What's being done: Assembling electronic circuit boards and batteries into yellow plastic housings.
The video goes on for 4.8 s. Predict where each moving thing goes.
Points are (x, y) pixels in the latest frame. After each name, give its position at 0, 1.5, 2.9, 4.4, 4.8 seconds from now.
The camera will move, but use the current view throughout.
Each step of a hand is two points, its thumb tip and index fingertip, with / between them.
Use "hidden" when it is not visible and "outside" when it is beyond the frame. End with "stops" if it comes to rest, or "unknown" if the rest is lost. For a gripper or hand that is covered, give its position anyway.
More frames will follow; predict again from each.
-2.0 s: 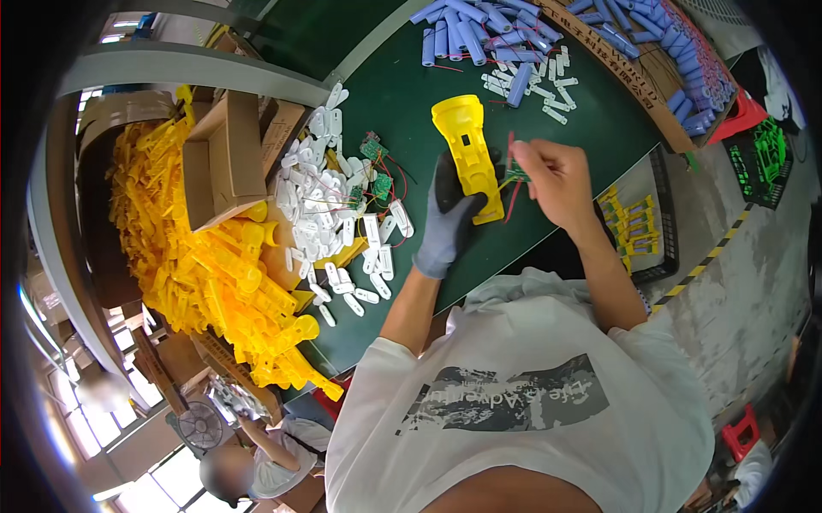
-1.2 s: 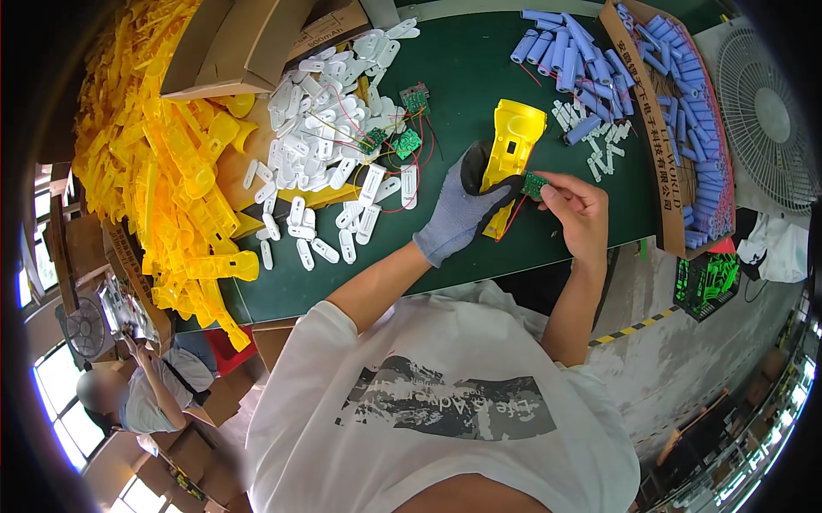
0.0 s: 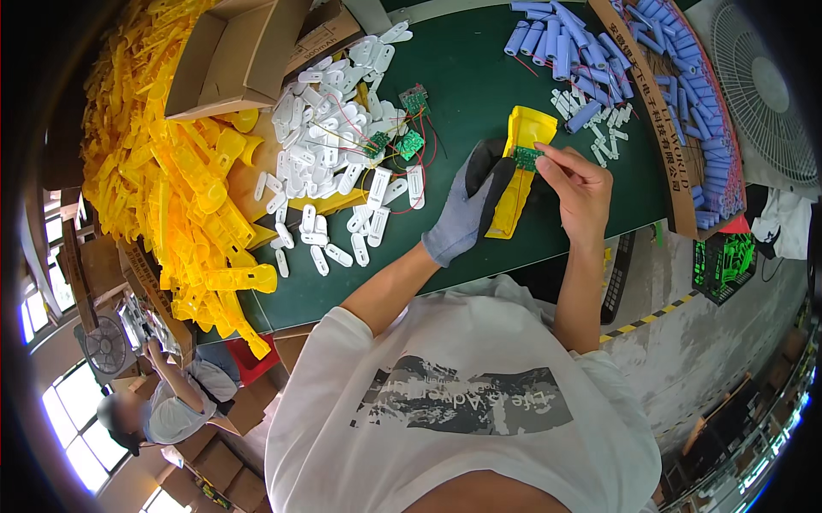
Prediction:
yellow plastic housing: (519, 173) (496, 182) (534, 197) (518, 192) (516, 191)
green circuit board with wires: (527, 159) (500, 163) hidden (489, 194) (499, 195)
purple cylindrical battery: (582, 117) (582, 117) (582, 117) (540, 193) (536, 191)
left hand: (507, 162)/(517, 152) (486, 166)/(492, 163) (510, 204)/(521, 185) (502, 198)/(508, 185) (507, 203)/(514, 171)
right hand: (538, 164)/(537, 145) (514, 165)/(521, 171) (546, 221)/(545, 187) (533, 203)/(536, 186) (539, 203)/(537, 184)

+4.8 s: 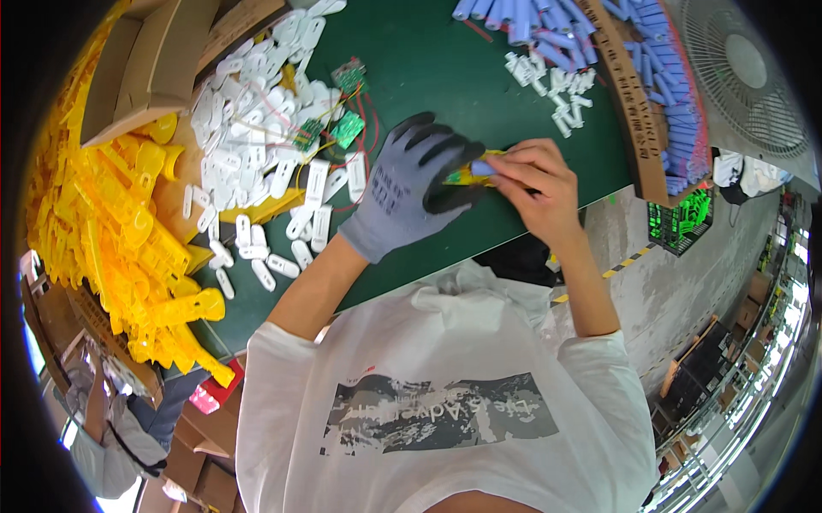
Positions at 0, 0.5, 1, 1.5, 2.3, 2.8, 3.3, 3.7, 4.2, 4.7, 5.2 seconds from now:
yellow plastic housing: (470, 171) (477, 169) (479, 171) (479, 173) (484, 175) (489, 173) (494, 185) (466, 167) (459, 182) (449, 177) (449, 183)
green circuit board with wires: (452, 177) hidden hidden hidden hidden hidden hidden (478, 143) (466, 156) (458, 152) (460, 158)
purple cylindrical battery: (492, 168) (497, 171) (498, 171) (495, 174) (500, 177) (505, 176) (508, 189) (469, 191) (456, 203) (446, 202) (448, 209)
small white plastic clip: hidden hidden (559, 113) (544, 200) (537, 178) (543, 180) hidden hidden hidden hidden hidden
white oval plastic cover: hidden hidden hidden hidden hidden hidden hidden hidden (324, 38) (487, 168) (476, 170)
left hand: (462, 185)/(468, 149) (461, 190)/(474, 160) (461, 190)/(475, 158) (455, 194)/(471, 160) (471, 191)/(473, 163) (476, 189)/(477, 161) (484, 197)/(485, 163) (465, 169)/(476, 136) (454, 176)/(461, 144) (446, 159)/(449, 133) (438, 163)/(444, 137)
right hand: (496, 180)/(493, 161) (559, 127)/(560, 117) (560, 131)/(562, 125) (557, 188)/(566, 187) (538, 169)/(540, 161) (542, 161)/(542, 158) (542, 188)/(542, 171) (517, 167)/(511, 159) (334, 36)/(334, 23) (500, 162)/(491, 162) (469, 172)/(475, 153)

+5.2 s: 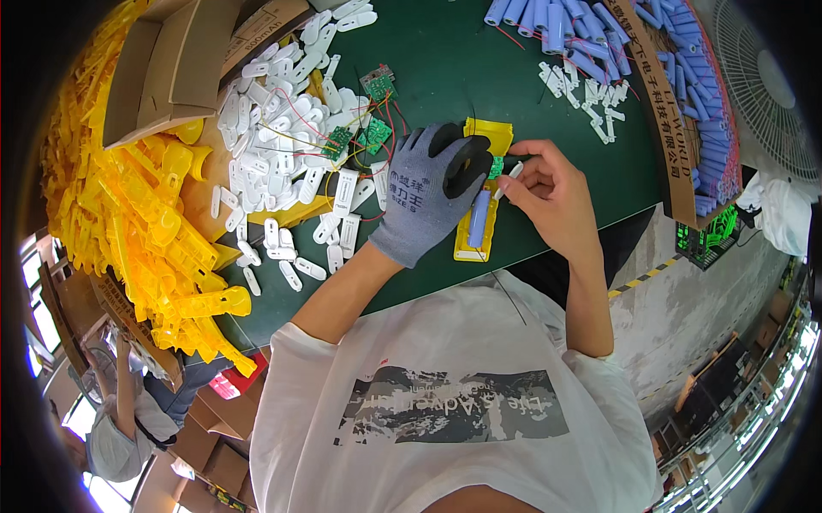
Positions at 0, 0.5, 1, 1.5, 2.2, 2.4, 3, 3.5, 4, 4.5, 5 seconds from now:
yellow plastic housing: (482, 191) (476, 180) (459, 173) (460, 175) (464, 168) (456, 169) (460, 171) (448, 164) outside outside outside
green circuit board with wires: (493, 167) (487, 163) (463, 161) (464, 159) (469, 157) (453, 153) (463, 157) (445, 144) outside hidden hidden
purple cylindrical battery: (479, 218) (470, 210) hidden hidden hidden hidden hidden (454, 207) outside outside outside
white oval plastic cover: (509, 180) (503, 171) (485, 163) (484, 164) (490, 160) (474, 156) (483, 158) (465, 145) hidden hidden hidden
left hand: (471, 170)/(478, 145) (464, 166)/(475, 139) (467, 174)/(467, 143) (466, 169)/(463, 141) (473, 168)/(468, 141) (461, 163)/(453, 135) (466, 164)/(462, 142) (448, 153)/(437, 115) outside outside (179, 192)/(138, 199)
right hand: (502, 182)/(509, 162) (502, 182)/(505, 145) (481, 181)/(487, 142) (478, 189)/(485, 145) (488, 185)/(489, 144) (475, 182)/(479, 138) (482, 175)/(484, 143) (483, 167)/(470, 135) (529, 225)/(525, 216) (518, 210)/(518, 199) (442, 203)/(432, 165)

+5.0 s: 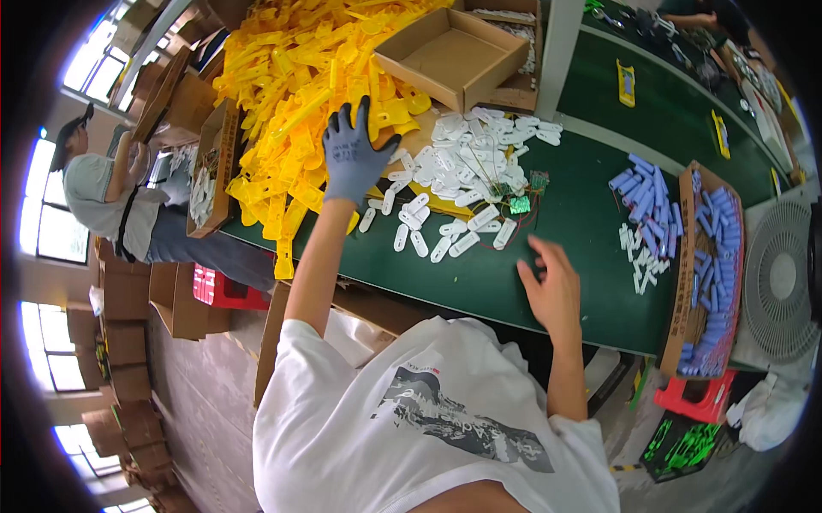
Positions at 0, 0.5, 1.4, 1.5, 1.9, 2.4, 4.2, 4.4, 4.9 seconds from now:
yellow plastic housing: hidden (311, 150) (534, 269) (533, 293) (524, 363) (547, 349) (547, 262) stops
green circuit board with wires: (538, 182) (533, 179) (665, 241) (674, 251) (618, 268) (591, 256) (600, 256) (600, 262) (613, 269)
green circuit board with wires: (519, 204) (519, 204) (555, 249) (560, 255) (535, 260) stops
left hand: (389, 125)/(369, 98) (318, 172)/(284, 154) (548, 272)/(557, 232) (518, 330)/(549, 272) (416, 421)/(538, 428) (459, 406)/(551, 359) (591, 264)/(598, 252) (587, 266)/(594, 254) (571, 269)/(594, 236)
right hand: (523, 266)/(533, 241) (532, 187)/(545, 171) (656, 243)/(663, 233) (671, 253)/(680, 244) (613, 269)/(619, 257) (588, 264)/(594, 254) (605, 268)/(615, 258) (602, 275)/(609, 265) (609, 283)/(616, 279)

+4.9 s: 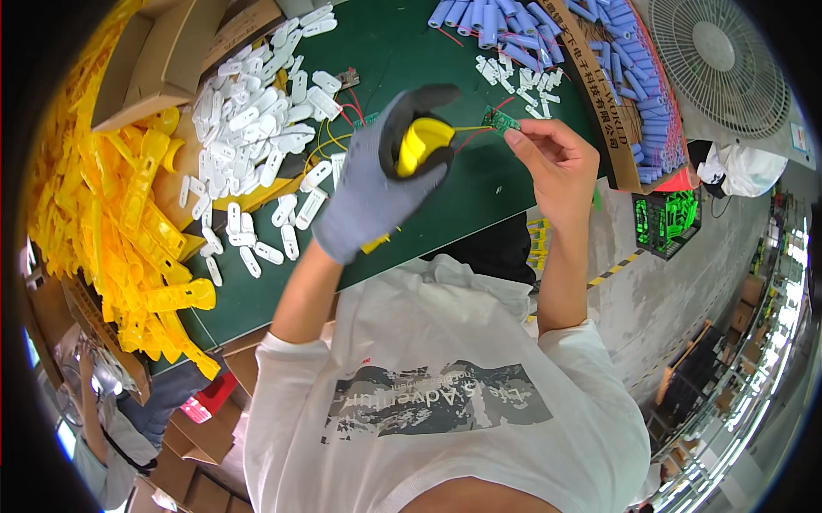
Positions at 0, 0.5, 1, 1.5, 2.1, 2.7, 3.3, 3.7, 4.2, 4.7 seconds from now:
yellow plastic housing: (405, 173) (349, 211) (443, 154) (446, 157) (451, 149) (459, 133) (460, 136) (458, 135) (427, 114) (420, 108)
green circuit board with wires: (500, 122) (509, 208) (453, 139) (454, 143) (460, 131) (465, 114) (463, 112) (459, 113) (423, 92) (414, 86)
left hand: (443, 161)/(447, 102) (286, 149)/(345, 120) (430, 85)/(446, 81) (423, 78)/(456, 93) (430, 79)/(449, 89) (457, 115)/(450, 85) (455, 118)/(449, 77) (465, 119)/(460, 83) (431, 94)/(421, 62) (409, 84)/(408, 63)
right hand: (505, 139)/(511, 129) (521, 210)/(526, 196) (467, 148)/(468, 137) (468, 151)/(469, 138) (472, 141)/(475, 127) (483, 119)/(480, 116) (479, 116)/(482, 122) (485, 135)/(488, 131) (434, 211)/(444, 171) (460, 182)/(466, 168)

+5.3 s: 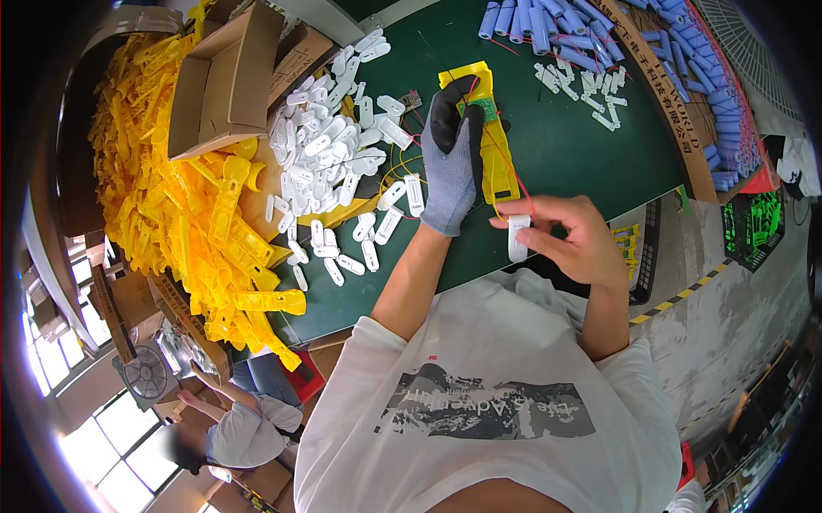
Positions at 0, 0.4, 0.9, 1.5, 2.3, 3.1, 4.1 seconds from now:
yellow plastic housing: (487, 133) (484, 138) (469, 137) (507, 146) (405, 162) (417, 165) (416, 166)
green circuit board with wires: (482, 110) (478, 109) (450, 112) (494, 115) (389, 144) (406, 148) (409, 156)
white oval plastic cover: hidden hidden hidden hidden (429, 78) (423, 142) (422, 145)
left hand: (480, 110)/(471, 83) (478, 112)/(471, 89) (444, 115)/(436, 98) (494, 123)/(487, 102) (391, 140)/(385, 127) (409, 149)/(400, 135) (416, 160)/(409, 141)
right hand: (520, 232)/(506, 211) (512, 204)/(508, 192) (512, 191)/(517, 147) (526, 225)/(535, 151) (421, 89)/(416, 76) (424, 160)/(420, 129) (431, 159)/(411, 130)

